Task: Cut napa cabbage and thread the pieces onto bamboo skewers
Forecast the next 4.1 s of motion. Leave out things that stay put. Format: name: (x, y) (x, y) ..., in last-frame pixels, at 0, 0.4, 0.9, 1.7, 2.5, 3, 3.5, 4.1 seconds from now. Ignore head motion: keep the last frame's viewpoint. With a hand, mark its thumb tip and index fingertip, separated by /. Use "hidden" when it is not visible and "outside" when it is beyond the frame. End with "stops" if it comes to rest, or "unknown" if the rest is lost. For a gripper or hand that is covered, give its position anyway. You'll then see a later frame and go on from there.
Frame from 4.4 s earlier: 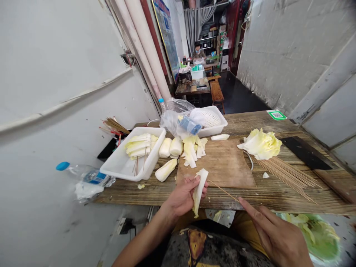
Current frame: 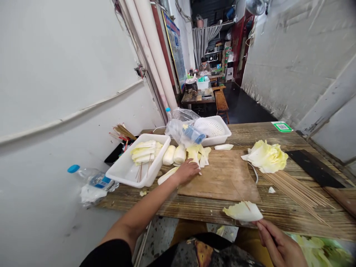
bamboo skewer: (249, 208) (240, 211) (239, 210) (238, 210) hidden hidden (239, 214) (236, 211)
broad napa cabbage leaf piece: (244, 212) (236, 218) (237, 220) (238, 222) hidden hidden (236, 230) (230, 222)
narrow napa cabbage leaf piece: hidden (207, 194) (207, 195) (207, 191) (208, 194) (209, 195) (209, 196) (222, 206)
right hand: (259, 232)/(255, 223) (255, 231)/(246, 221) stops

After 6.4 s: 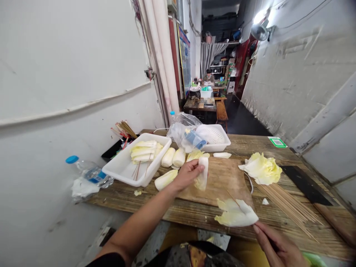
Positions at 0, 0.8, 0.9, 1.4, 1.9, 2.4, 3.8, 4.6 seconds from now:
bamboo skewer: (247, 207) (232, 209) (233, 209) (235, 211) (239, 219) (238, 220) (239, 218) (242, 221)
broad napa cabbage leaf piece: (243, 218) (234, 221) (234, 222) (236, 224) (239, 236) (237, 242) (237, 238) (241, 244)
narrow napa cabbage leaf piece: (238, 206) (228, 209) (229, 210) (230, 212) (231, 223) (229, 226) (229, 222) (232, 226)
long napa cabbage leaf piece: (202, 173) (202, 195) (203, 195) (206, 197) (204, 201) (204, 203) (202, 201) (206, 201)
left hand: (203, 166)/(205, 170) (209, 186)/(211, 187) (209, 186)/(211, 188) (212, 188)/(213, 192) (215, 194)/(217, 200) (216, 197)/(216, 201) (211, 191)/(213, 196) (217, 197)/(219, 202)

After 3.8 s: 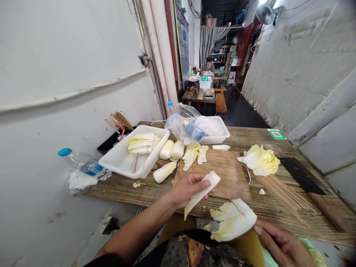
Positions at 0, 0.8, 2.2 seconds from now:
left hand: (211, 183)/(213, 188) (217, 189)/(218, 194) (206, 174)/(205, 179)
right hand: (253, 230)/(240, 218) (258, 235)/(244, 218) unknown

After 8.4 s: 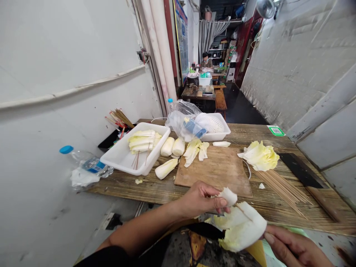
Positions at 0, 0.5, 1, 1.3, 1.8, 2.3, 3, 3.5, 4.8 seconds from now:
bamboo skewer: hidden (245, 211) (239, 193) (234, 188) (232, 194) (245, 196) (245, 197) (248, 198) (248, 199)
broad napa cabbage leaf piece: hidden (240, 225) (230, 208) (226, 203) (228, 204) (236, 205) (235, 205) (239, 205) (240, 205)
narrow napa cabbage leaf piece: hidden (233, 213) (227, 199) (225, 193) (226, 196) (233, 196) (234, 196) (237, 197) (237, 197)
long napa cabbage leaf piece: (224, 200) (222, 206) (220, 192) (216, 188) (217, 191) (226, 189) (226, 189) (230, 188) (230, 190)
pale napa cabbage strip: (191, 155) (191, 155) (191, 155) (191, 155) (191, 155) (191, 155) (194, 159) (201, 169) (195, 155)
left hand: (230, 201)/(232, 206) (231, 202)/(230, 200) (227, 188)/(229, 187) (226, 202)/(225, 193) (224, 207)/(225, 199) (187, 157)/(190, 156) (196, 161)/(196, 161) (199, 172)/(199, 163) (191, 158)/(193, 158)

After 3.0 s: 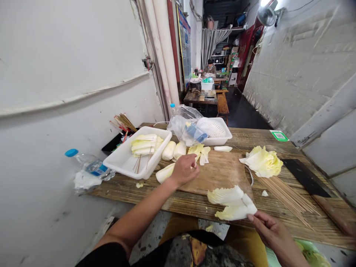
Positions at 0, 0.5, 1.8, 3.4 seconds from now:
bamboo skewer: (246, 205) (249, 205) (249, 206) (243, 213)
broad napa cabbage leaf piece: (236, 213) (240, 212) (241, 212) (237, 224)
narrow napa cabbage leaf piece: (234, 203) (237, 204) (238, 204) (232, 214)
long napa cabbage leaf piece: (226, 196) (231, 195) (231, 196) (224, 207)
pale napa cabbage strip: (194, 164) (202, 173) (195, 160) (195, 160)
left hand: (196, 166)/(196, 166) (200, 177)/(200, 167) (191, 162)/(193, 163) (221, 183)/(219, 186)
right hand: (245, 218)/(240, 215) (248, 219)/(243, 216) (249, 220)/(244, 216) (248, 228)/(243, 232)

